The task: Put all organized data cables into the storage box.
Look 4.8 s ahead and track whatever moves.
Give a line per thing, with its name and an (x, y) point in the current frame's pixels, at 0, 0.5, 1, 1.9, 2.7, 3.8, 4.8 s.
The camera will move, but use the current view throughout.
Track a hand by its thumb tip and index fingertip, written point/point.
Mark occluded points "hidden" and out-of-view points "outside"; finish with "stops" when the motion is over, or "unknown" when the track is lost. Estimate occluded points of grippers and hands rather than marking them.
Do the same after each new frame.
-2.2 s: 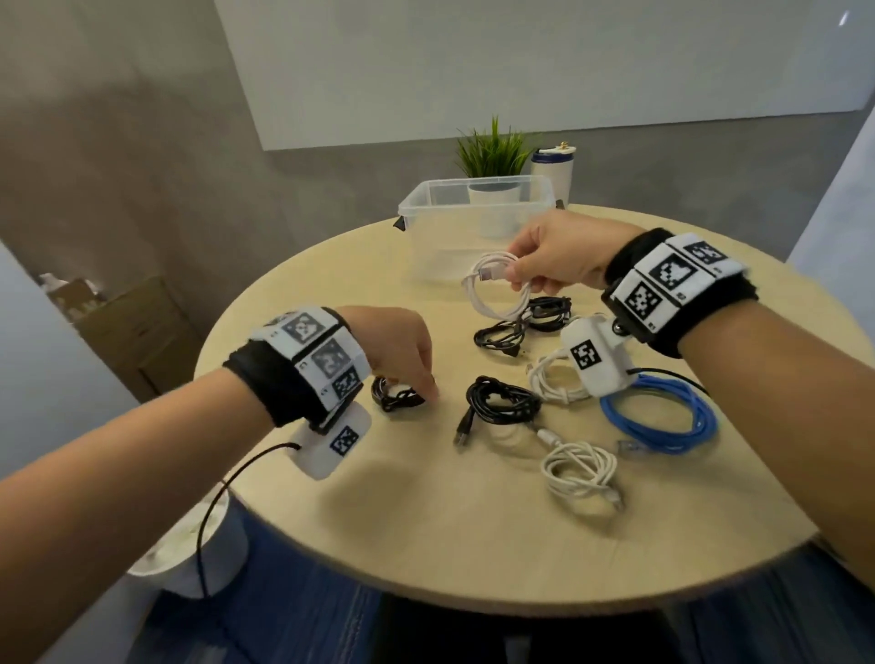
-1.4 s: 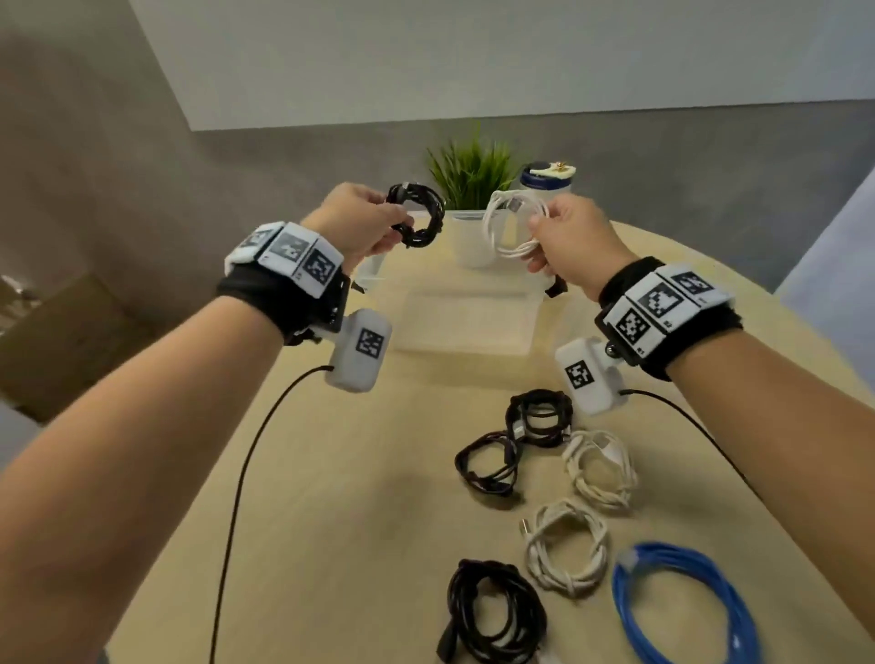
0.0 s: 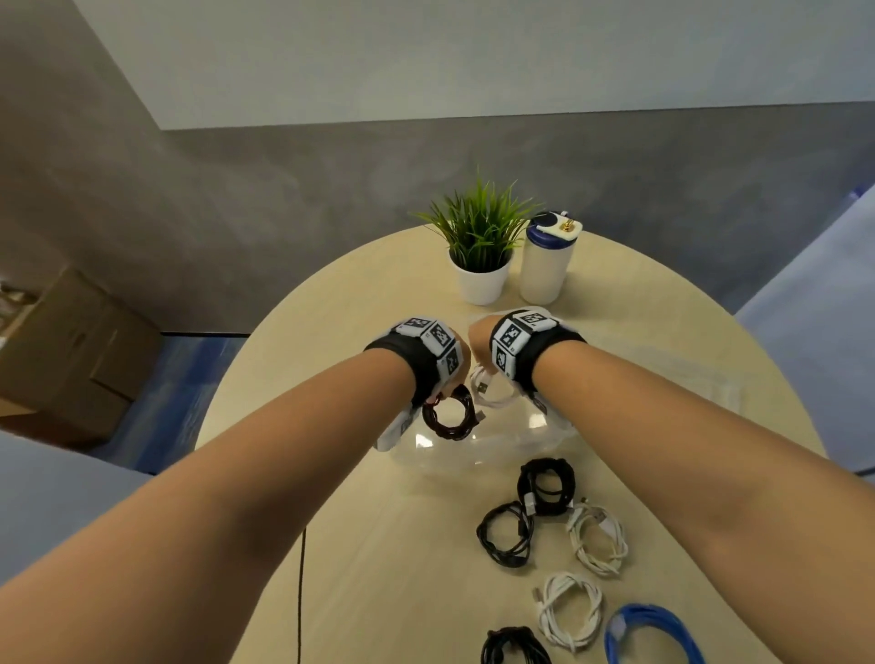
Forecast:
thin white coiled cable: (492, 387) (497, 401) (501, 414) stops
small black coiled cable: (450, 412) (447, 418) (445, 425) (452, 431) (452, 431) hidden hidden
loosely coiled thin black cable: (506, 534) (506, 534) (506, 534) (519, 526) (463, 367) hidden (450, 418)
tightly coiled black cable: (545, 486) (545, 486) (545, 486) (532, 484) (537, 452) (518, 408) (522, 407)
twisted white coiled cable: (569, 609) (569, 609) (569, 609) (569, 609) (569, 609) (569, 609) (558, 573)
off-white coiled cable: (597, 538) (597, 538) (597, 538) (597, 538) (597, 538) (597, 538) (614, 524)

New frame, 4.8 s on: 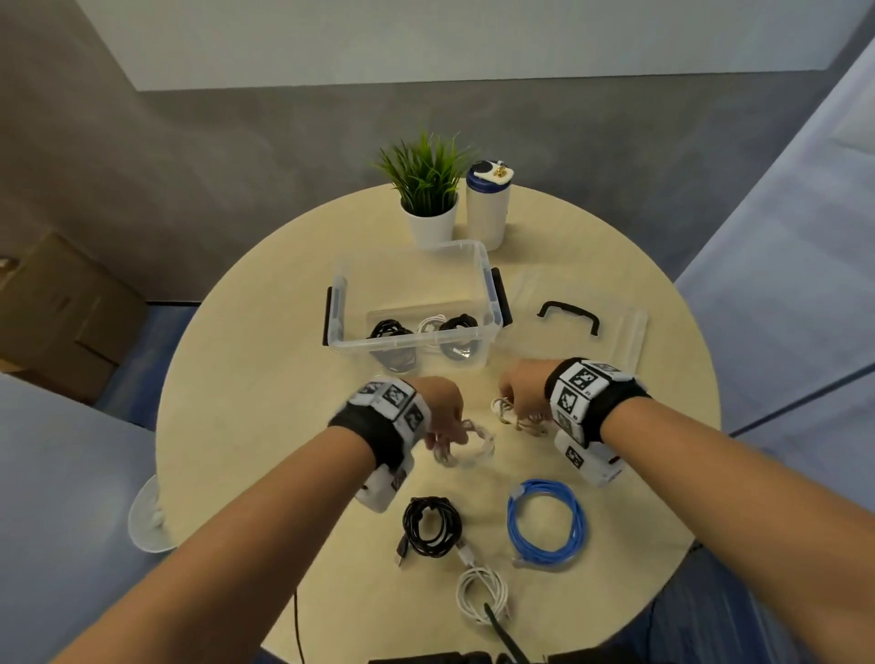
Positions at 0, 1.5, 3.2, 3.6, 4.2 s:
twisted white coiled cable: (465, 444) (417, 313) hidden hidden hidden
off-white coiled cable: (521, 415) (442, 306) hidden hidden hidden
thick black coiled cable: (431, 527) (431, 527) (383, 289) (397, 325) hidden
blue coiled network cable: (547, 522) (547, 522) (473, 376) (443, 289) (444, 317)
left hand: (464, 436)/(445, 440) (406, 312)/(396, 306) (367, 283)/(350, 278) (377, 315)/(374, 316) (386, 332)/(392, 327)
right hand: (519, 410)/(516, 407) (445, 287)/(449, 285) (472, 356)/(481, 362) (447, 263)/(459, 267) (441, 291)/(444, 288)

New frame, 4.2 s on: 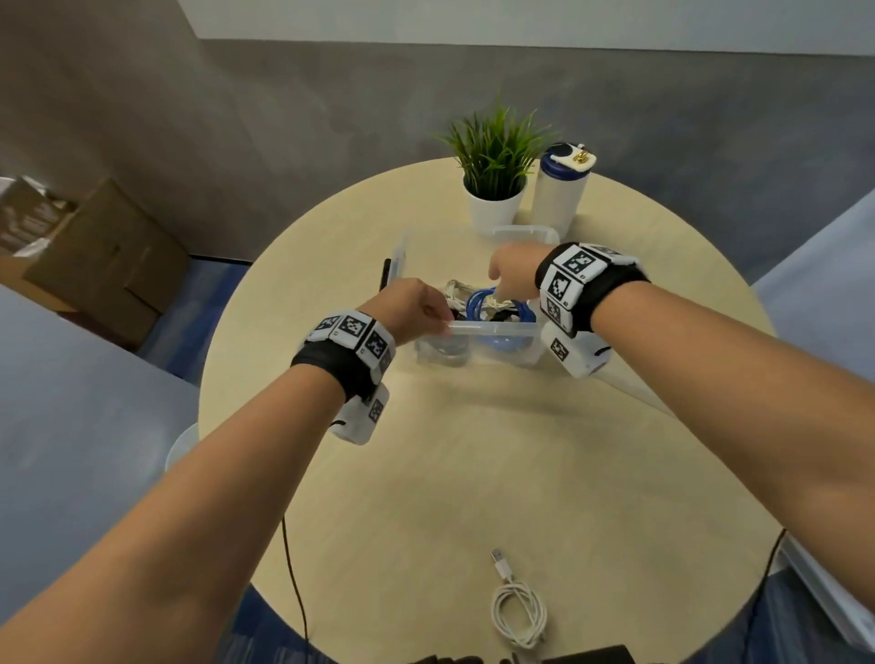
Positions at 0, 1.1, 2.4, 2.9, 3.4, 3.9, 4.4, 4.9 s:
white coiled USB cable: (518, 612) (499, 452) (466, 327) (466, 327) (466, 327) (466, 327) (466, 327) hidden
clear box lid with black handle: hidden (630, 338) (630, 338) (630, 338) (638, 338) (637, 349) (666, 341) (550, 261)
left hand: (441, 325)/(446, 320) (439, 333)/(421, 311) (398, 283)/(386, 272) (596, 277)/(600, 279) (595, 347)/(569, 326) (581, 357)/(584, 364) (626, 299)/(611, 290) (472, 229)/(454, 226)
right hand: (503, 286)/(506, 281) (481, 443)/(476, 442) (469, 270)/(463, 269) (657, 310)/(660, 326) (689, 376)/(696, 371) (714, 372)/(727, 338) (712, 366)/(722, 373) (631, 288)/(626, 295)

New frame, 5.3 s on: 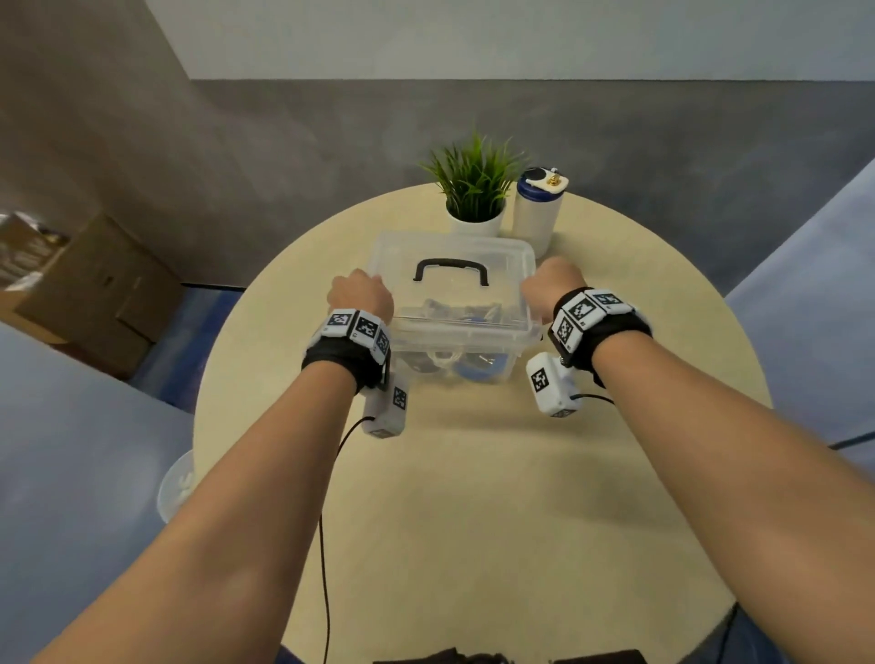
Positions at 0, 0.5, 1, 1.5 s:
left hand: (370, 274)/(359, 289) (371, 295)/(364, 298) (374, 292)/(357, 294) (399, 293)/(368, 282)
right hand: (532, 288)/(534, 294) (520, 290)/(526, 295) (503, 286)/(516, 297) (484, 292)/(523, 280)

